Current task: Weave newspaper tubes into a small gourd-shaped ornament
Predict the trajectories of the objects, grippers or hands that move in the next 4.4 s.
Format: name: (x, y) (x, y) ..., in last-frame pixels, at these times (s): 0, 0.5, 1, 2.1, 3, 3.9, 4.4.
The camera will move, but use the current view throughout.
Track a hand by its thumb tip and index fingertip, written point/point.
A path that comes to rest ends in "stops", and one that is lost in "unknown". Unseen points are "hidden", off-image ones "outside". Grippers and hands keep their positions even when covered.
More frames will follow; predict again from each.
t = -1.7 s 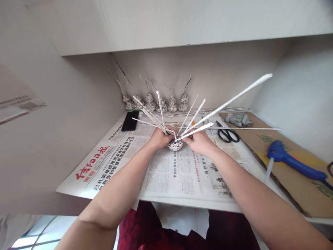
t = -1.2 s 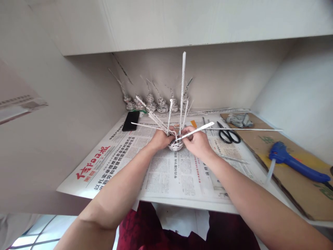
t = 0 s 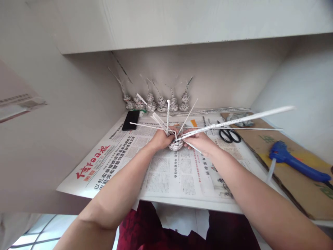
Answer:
left hand: (174, 136)/(178, 136) (178, 137)/(179, 136) (178, 137)/(180, 137) (180, 141)/(182, 144) (180, 142)/(182, 140) stops

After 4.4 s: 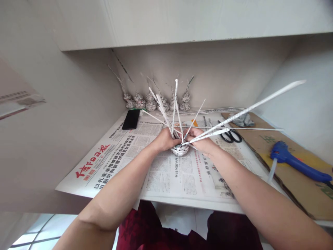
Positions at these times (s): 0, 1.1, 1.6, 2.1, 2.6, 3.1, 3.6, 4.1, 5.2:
woven newspaper gourd with long tube spokes: (180, 148) (180, 148) (180, 143) (180, 135) (180, 137) (180, 138) (179, 141) (180, 141) (175, 141)
left hand: (182, 142)/(182, 140) (186, 143)/(185, 137) (182, 137)/(179, 136) (179, 129)/(177, 131) (178, 130)/(177, 133) (177, 133)/(177, 133) (176, 135)/(180, 134) (177, 135)/(180, 133) (178, 131)/(179, 130)
right hand: (184, 138)/(182, 135) (183, 135)/(187, 132) (188, 132)/(185, 129) (187, 126)/(188, 129) (188, 128)/(186, 131) (185, 129)/(187, 130) (183, 131)/(184, 131) (183, 131)/(185, 132) (180, 135)/(178, 132)

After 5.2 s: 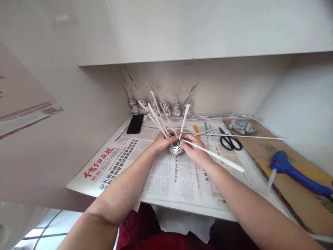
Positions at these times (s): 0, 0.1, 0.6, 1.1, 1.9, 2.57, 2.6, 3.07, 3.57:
woven newspaper gourd with long tube spokes: (176, 147) (175, 148) (174, 150) (179, 149) (182, 138) (180, 139) (180, 139) (182, 140) (182, 141)
left hand: (179, 138)/(180, 137) (180, 136)/(180, 137) (177, 130)/(177, 137) (173, 128)/(179, 138) (187, 148)/(184, 128) (187, 147)/(184, 132) (187, 147)/(184, 132) (189, 150)/(186, 134) (189, 150)/(187, 135)
right hand: (180, 141)/(179, 139) (178, 142)/(178, 139) (175, 147)/(176, 141) (180, 141)/(181, 141) (189, 135)/(189, 130) (184, 138)/(183, 133) (184, 138)/(183, 132) (184, 138)/(183, 135) (183, 138)/(182, 136)

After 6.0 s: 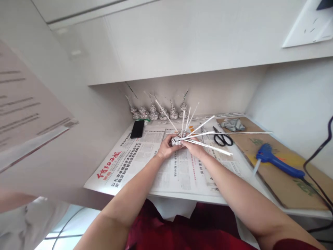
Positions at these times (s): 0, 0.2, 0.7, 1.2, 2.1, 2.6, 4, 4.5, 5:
woven newspaper gourd with long tube spokes: (176, 141) (176, 144) (176, 145) (177, 147) (179, 149) (179, 147) (182, 142) stops
right hand: (182, 141)/(180, 139) (181, 141)/(180, 139) (181, 142)/(178, 142) (181, 144)/(178, 143) (183, 141)/(182, 142) (184, 140)/(183, 141) (187, 136)/(186, 133) (188, 136)/(186, 137) (188, 135)/(185, 136)

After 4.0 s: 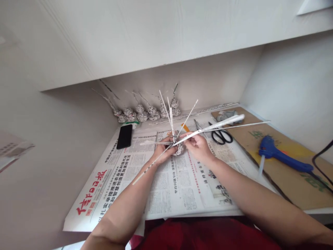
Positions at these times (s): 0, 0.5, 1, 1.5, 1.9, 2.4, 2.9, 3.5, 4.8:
right hand: (182, 141)/(181, 136) (183, 139)/(181, 140) (184, 139)/(180, 140) (181, 144)/(180, 140) (183, 144)/(180, 144) (181, 148)/(179, 147) (180, 144)/(180, 144) (181, 143)/(179, 141) (178, 146)/(177, 147)

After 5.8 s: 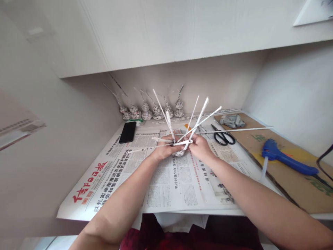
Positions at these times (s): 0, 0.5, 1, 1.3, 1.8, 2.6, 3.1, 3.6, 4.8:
left hand: (186, 148)/(183, 145) (186, 150)/(183, 142) (184, 147)/(181, 140) (183, 143)/(180, 139) (182, 141)/(179, 140) (177, 135)/(175, 134) (181, 138)/(181, 139) (183, 145)/(180, 139) (180, 143)/(179, 140)

